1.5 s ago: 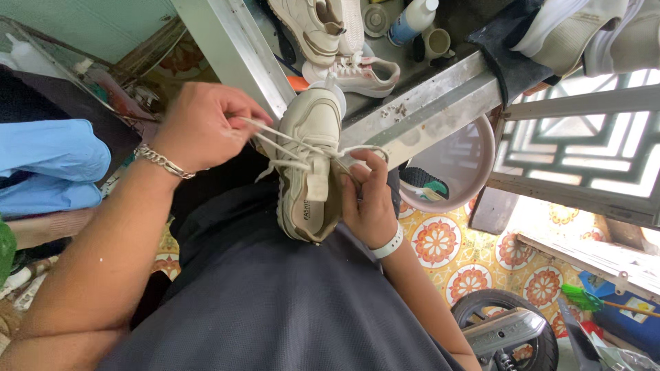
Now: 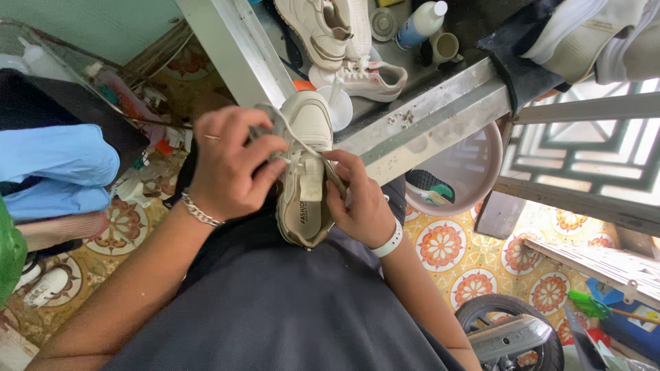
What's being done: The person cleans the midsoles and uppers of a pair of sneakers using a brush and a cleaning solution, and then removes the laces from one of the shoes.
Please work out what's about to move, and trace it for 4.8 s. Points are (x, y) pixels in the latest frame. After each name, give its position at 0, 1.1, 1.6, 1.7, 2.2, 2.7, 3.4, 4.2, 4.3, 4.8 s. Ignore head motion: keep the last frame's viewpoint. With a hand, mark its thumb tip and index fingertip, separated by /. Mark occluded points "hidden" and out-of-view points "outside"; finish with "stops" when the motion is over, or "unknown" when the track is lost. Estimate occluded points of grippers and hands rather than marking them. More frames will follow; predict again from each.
white shoelace: (294, 139) (288, 155) (288, 145) (302, 140) (310, 150) (310, 148) (355, 154) (301, 154) (307, 155) (311, 151)
left hand: (278, 159)/(276, 143) (301, 180)/(267, 183) (240, 191)/(244, 151) (252, 175)/(266, 110) (314, 160)/(323, 107) (308, 168)/(332, 111) (295, 174)/(317, 118) (295, 176)/(312, 123) (294, 177)/(313, 120) (296, 176)/(317, 124)
right hand: (330, 185)/(330, 151) (322, 186)/(291, 153) (330, 188)/(333, 147) (333, 175)/(336, 141) (320, 154)/(329, 140) (325, 157)/(332, 154) (521, 113)/(508, 160) (302, 165)/(306, 157) (299, 167)/(314, 159) (334, 149)/(328, 156)

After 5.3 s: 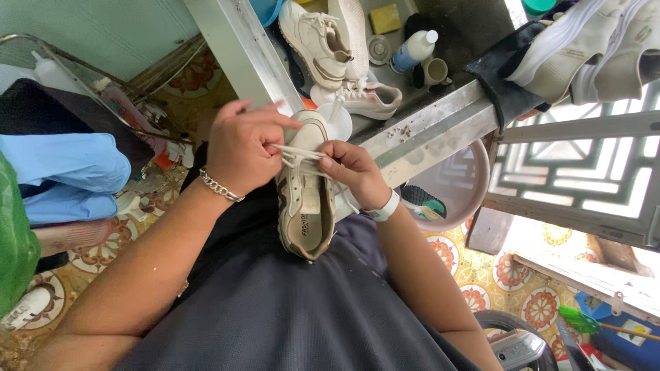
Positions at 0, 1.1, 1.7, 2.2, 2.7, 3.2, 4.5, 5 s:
cream sneaker with brown logo: (306, 185) (311, 183) (307, 186) (304, 186) (305, 178) (303, 174) (301, 158) (299, 151)
white shoelace: (301, 155) (245, 138) (299, 126) (291, 135) (329, 151) hidden (425, 147) (429, 147)
left hand: (286, 145)/(292, 144) (182, 73)/(140, 116) (283, 155)/(280, 131) (295, 145)/(285, 163) (307, 162)/(329, 107) (292, 156)/(317, 107) (317, 206)/(315, 163) (276, 175)/(272, 126)
right hand: (324, 161)/(319, 166) (334, 153)/(333, 164) (323, 148)/(321, 158) (312, 151)/(314, 160) (372, 158)/(358, 162) unknown

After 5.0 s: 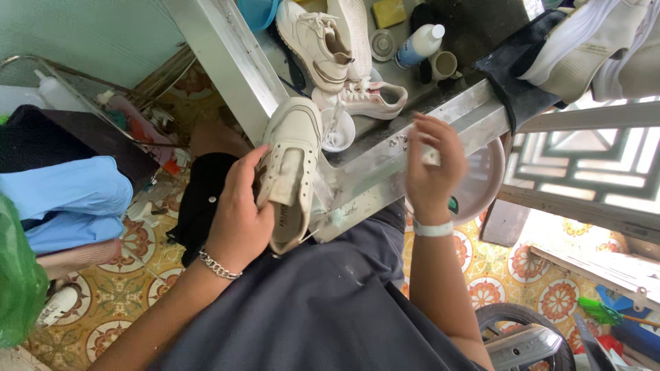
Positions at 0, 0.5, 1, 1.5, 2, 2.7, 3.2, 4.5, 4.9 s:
cream sneaker with brown logo: (290, 170) (293, 145) (290, 140) (285, 152) (294, 161) (300, 158) (303, 160) (316, 157) (324, 153)
white scrub brush with blue bristles: hidden hidden (509, 147) (462, 127) (408, 105) (388, 91) (347, 159) (349, 168) (327, 194)
left hand: (268, 195)/(260, 147) (251, 169)/(236, 181) (262, 153)/(279, 163) (281, 168)/(287, 154) (295, 167)/(305, 154) (284, 164)/(293, 150) (285, 145)/(310, 137) (328, 196)/(335, 158) (325, 193)/(333, 156)
right hand: (416, 140)/(421, 132) (424, 165)/(402, 165) (507, 160)/(502, 160) (316, 119)/(330, 112) (440, 134)/(433, 126) (416, 120)/(419, 103) (386, 187)/(400, 153) (359, 198)/(355, 165) (353, 216)/(348, 185)

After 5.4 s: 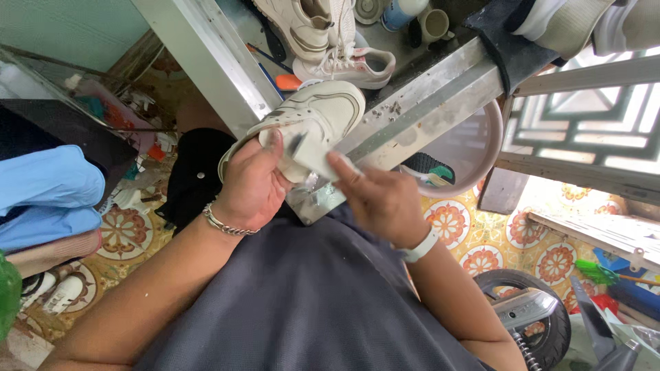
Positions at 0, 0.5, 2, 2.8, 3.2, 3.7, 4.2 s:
cream sneaker with brown logo: (299, 126) (299, 127) (303, 134) (290, 149) (293, 149) (294, 155) (289, 160)
white scrub brush with blue bristles: (318, 155) (343, 141) (302, 175) (390, 128) (372, 140) (381, 119) (337, 124)
left hand: (275, 129)/(307, 117) (275, 131)/(306, 120) (257, 141)/(312, 129) (301, 198)/(323, 170) (308, 203)/(324, 170) (324, 218)/(335, 180) (328, 226)/(337, 191)
right hand: (340, 186)/(334, 154) (350, 173)/(343, 141) (338, 192)/(330, 163) (378, 162)/(390, 134) (371, 169)/(385, 144) (375, 153)/(385, 119) (353, 160)/(350, 124)

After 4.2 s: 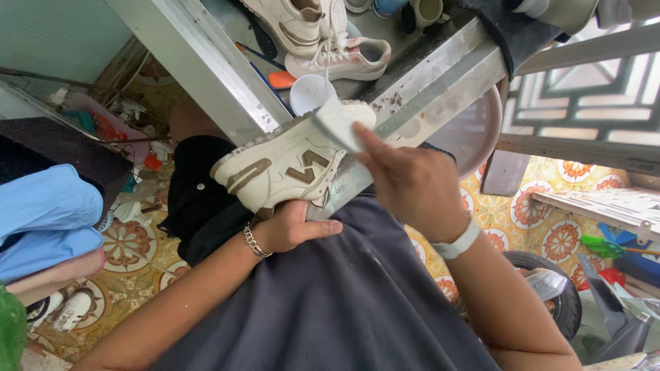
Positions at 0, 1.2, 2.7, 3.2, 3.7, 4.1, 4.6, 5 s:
cream sneaker with brown logo: (291, 165) (283, 159) (285, 156) (317, 118) (310, 154) (291, 126) (230, 12) outside
white scrub brush with blue bristles: (340, 126) (316, 113) (345, 98) (410, 167) (373, 123) (359, 101) (363, 95) (366, 90)
left hand: (336, 229)/(341, 192) (339, 224)/(335, 179) (334, 220)/(334, 182) (276, 174)/(320, 144) (168, 121)/(310, 105) (249, 121)/(295, 111) (173, 8)/outside outside
right hand: (359, 161)/(354, 125) (357, 131)/(330, 107) (368, 122)/(351, 93) (335, 195)/(368, 174) (331, 191)/(327, 152) (324, 181)/(315, 138) (323, 97)/(321, 93) (325, 94)/(322, 87)

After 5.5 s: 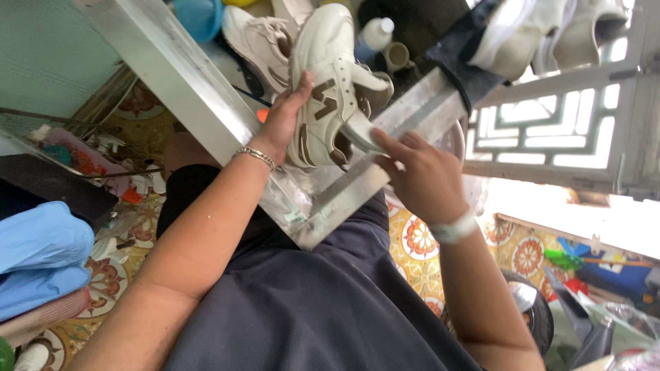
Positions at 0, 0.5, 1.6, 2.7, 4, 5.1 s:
cream sneaker with brown logo: (325, 91) (345, 108) (331, 91) (334, 100) (354, 113) (327, 176)
white scrub brush with blue bristles: (361, 132) (356, 153) (341, 149) (368, 136) (363, 157) (353, 190)
left hand: (301, 71)/(329, 74) (343, 86)/(348, 89) (301, 65)/(333, 63) (316, 79)/(333, 80) (351, 92)/(356, 99) (351, 141)/(336, 148)
right hand: (382, 160)/(373, 132) (380, 163)/(365, 136) (345, 161)/(344, 138) (367, 163)/(363, 144) (371, 175)/(366, 156) (382, 192)/(366, 178)

